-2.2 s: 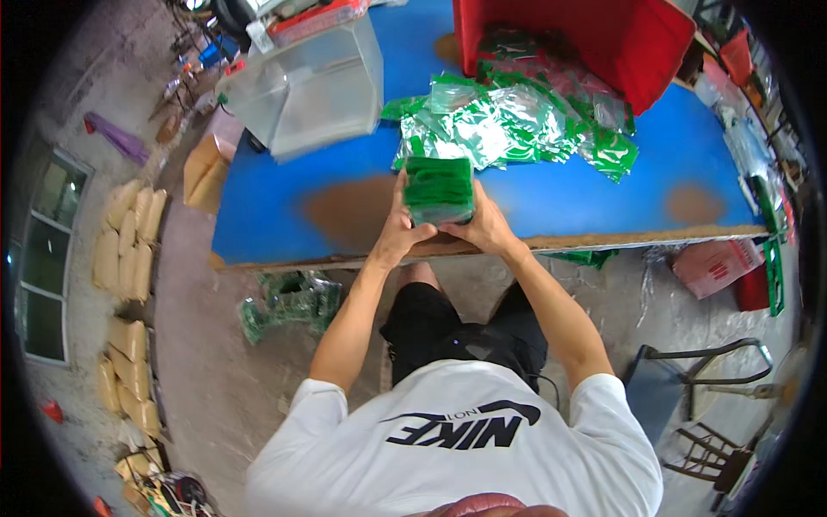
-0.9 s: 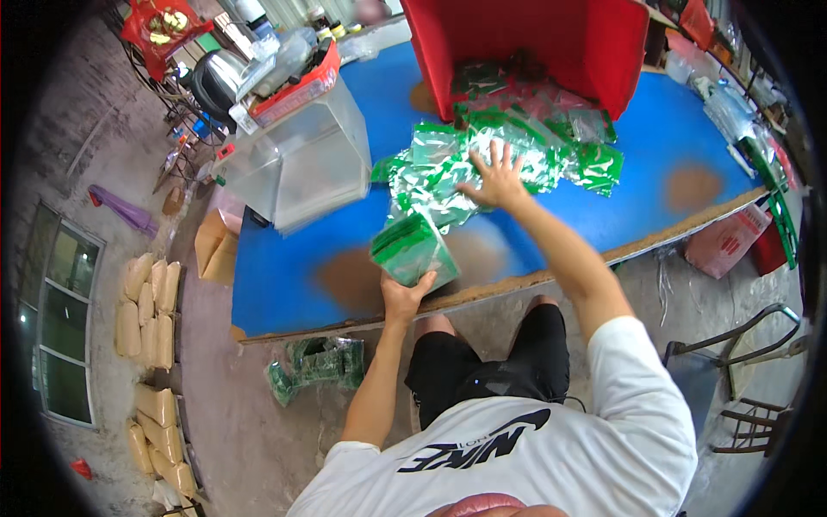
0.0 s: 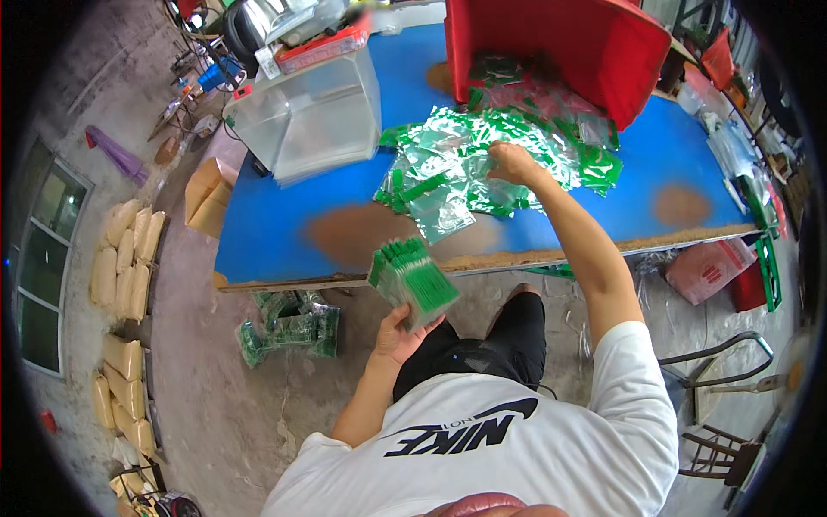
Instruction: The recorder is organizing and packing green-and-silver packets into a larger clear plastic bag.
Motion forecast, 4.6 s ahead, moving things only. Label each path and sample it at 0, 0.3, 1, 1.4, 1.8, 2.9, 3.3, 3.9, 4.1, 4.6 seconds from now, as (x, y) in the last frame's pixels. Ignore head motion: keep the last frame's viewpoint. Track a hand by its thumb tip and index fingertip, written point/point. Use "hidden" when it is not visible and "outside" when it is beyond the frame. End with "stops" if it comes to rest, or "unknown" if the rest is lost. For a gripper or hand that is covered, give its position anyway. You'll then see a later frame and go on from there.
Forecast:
thick stack of green-and-silver packets: (412, 280) (412, 288) (394, 285) (407, 280) (414, 277) (430, 253) (341, 270) (405, 211) (435, 207) (418, 209)
green-and-silver packet: (501, 187) (504, 167) hidden hidden hidden hidden hidden hidden hidden hidden
green-and-silver packet: (439, 208) (439, 208) (417, 244) hidden hidden hidden hidden hidden hidden hidden
green-and-silver packet: hidden hidden hidden hidden hidden (496, 185) (481, 211) hidden hidden hidden
left hand: (402, 305)/(418, 289) (403, 316)/(417, 298) (396, 304)/(404, 288) (410, 305)/(411, 291) (400, 313)/(415, 291) (418, 274)/(442, 248) (324, 298)/(343, 268) (402, 247)/(389, 218) (426, 238)/(420, 207) (419, 233)/(404, 197)
right hand: (490, 176)/(493, 159) (509, 161)/(514, 141) (441, 285)/(434, 263) (520, 198)/(541, 176) (534, 169)/(539, 162) (482, 229)/(471, 237) (459, 262)/(475, 220) (429, 243)/(440, 178) (446, 256)/(457, 182) (426, 245)/(445, 190)

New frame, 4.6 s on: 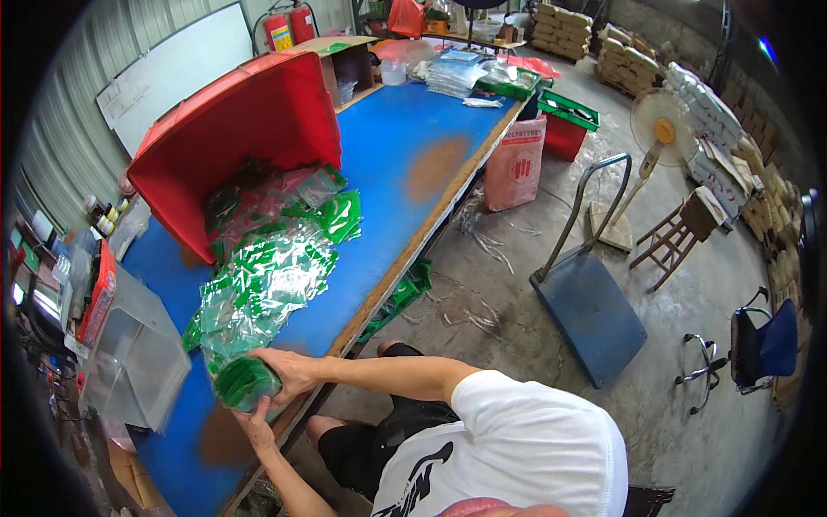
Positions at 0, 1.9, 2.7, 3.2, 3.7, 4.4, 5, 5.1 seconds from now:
thick stack of green-and-silver packets: (247, 383) (306, 380) (299, 352) (299, 357) (303, 335) (307, 425) (300, 443) (291, 416)
large clear plastic bag: hidden hidden hidden hidden (158, 417) (224, 465) (223, 467) (249, 457)
left hand: (266, 397)/(234, 379) (262, 392)/(247, 375) (164, 386)/(163, 394) (153, 388)/(156, 392) (126, 365)/(123, 376) (222, 407)/(211, 420) (246, 414)/(246, 432) (264, 410)/(262, 426)
right hand: (275, 403)/(247, 355) (284, 386)/(276, 362) (291, 326)/(284, 340) (290, 326)/(282, 339) (304, 307)/(293, 317) (294, 428)/(279, 398) (274, 429)/(275, 417) (270, 405)/(272, 410)

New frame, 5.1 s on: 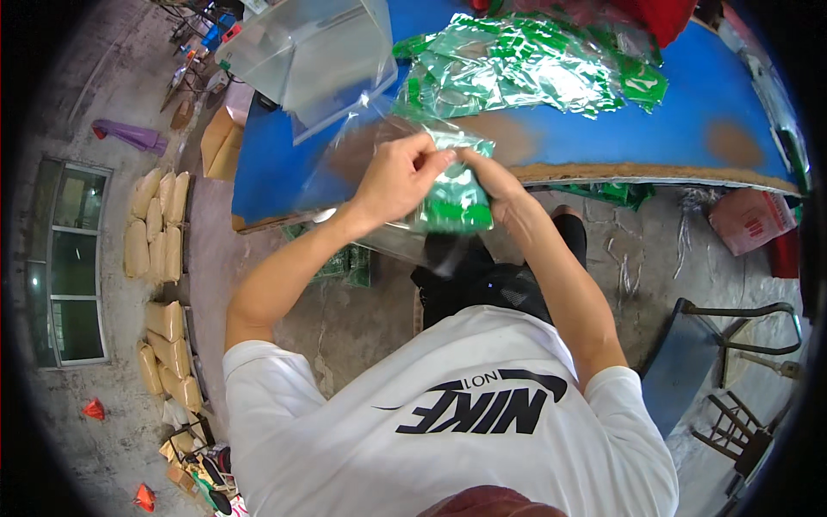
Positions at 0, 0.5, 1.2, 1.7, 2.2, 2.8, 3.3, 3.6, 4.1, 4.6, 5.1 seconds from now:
thick stack of green-and-silver packets: (455, 185) (438, 179) (452, 207) (466, 190) (475, 176) (454, 178) (357, 158) (380, 164) (326, 173) (299, 162) (299, 162)
large clear plastic bag: (381, 187) (439, 156) (478, 215) (502, 201) (500, 200) (478, 209) (363, 194) (382, 199) (334, 197) (304, 192) (304, 192)
loose pile of green-and-silver packets: (527, 65) (527, 65) (527, 65) (527, 65) (527, 65) (527, 65) (527, 65) (527, 65) (529, 70) (521, 78) (510, 86)
left hand: (447, 156)/(427, 169) (581, 248)/(551, 221) (543, 126)/(559, 116) (369, 176)/(333, 170) (407, 172)/(432, 170) (405, 191)/(416, 189) (297, 168)/(303, 169) (345, 169)/(314, 145) (339, 175)/(313, 152) (374, 183)/(373, 182) (436, 215)/(449, 211)
right hand: (448, 158)/(439, 165) (430, 158)/(430, 146) (432, 184)/(433, 140) (459, 158)/(452, 157) (537, 135)/(487, 148) (483, 171)/(453, 180) (394, 169)/(386, 183) (398, 297)/(396, 296) (499, 72)/(512, 37) (466, 109)/(470, 70) (465, 241)/(460, 197)

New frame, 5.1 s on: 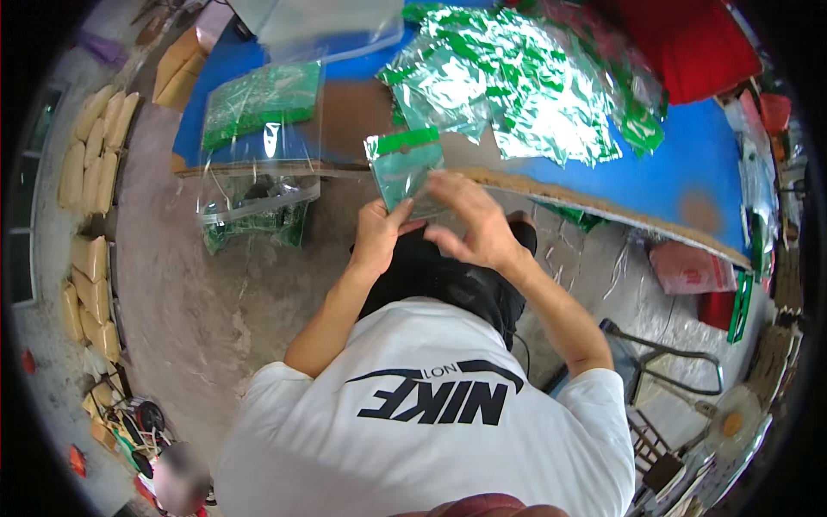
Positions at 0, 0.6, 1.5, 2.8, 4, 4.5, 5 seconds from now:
thin stack of green-and-silver packets: (406, 168) (436, 201) (373, 163) (383, 175) (375, 182) (371, 176) (365, 189)
green-and-silver packet: hidden hidden hidden hidden (441, 91) (382, 139) hidden
green-and-silver packet: hidden hidden hidden hidden hidden (424, 76) (404, 109)
left hand: (405, 197)/(418, 195) (425, 217)/(432, 217) (381, 187)/(385, 179) (376, 190)/(385, 181) (381, 202)/(384, 184) (380, 198)/(381, 178) (372, 218)/(383, 186)
right hand: (433, 235)/(439, 187) (458, 225)/(454, 231) (433, 185)/(425, 152) (488, 155)/(461, 129) (435, 149)/(439, 120) (423, 150)/(427, 124) (394, 137)/(406, 99)

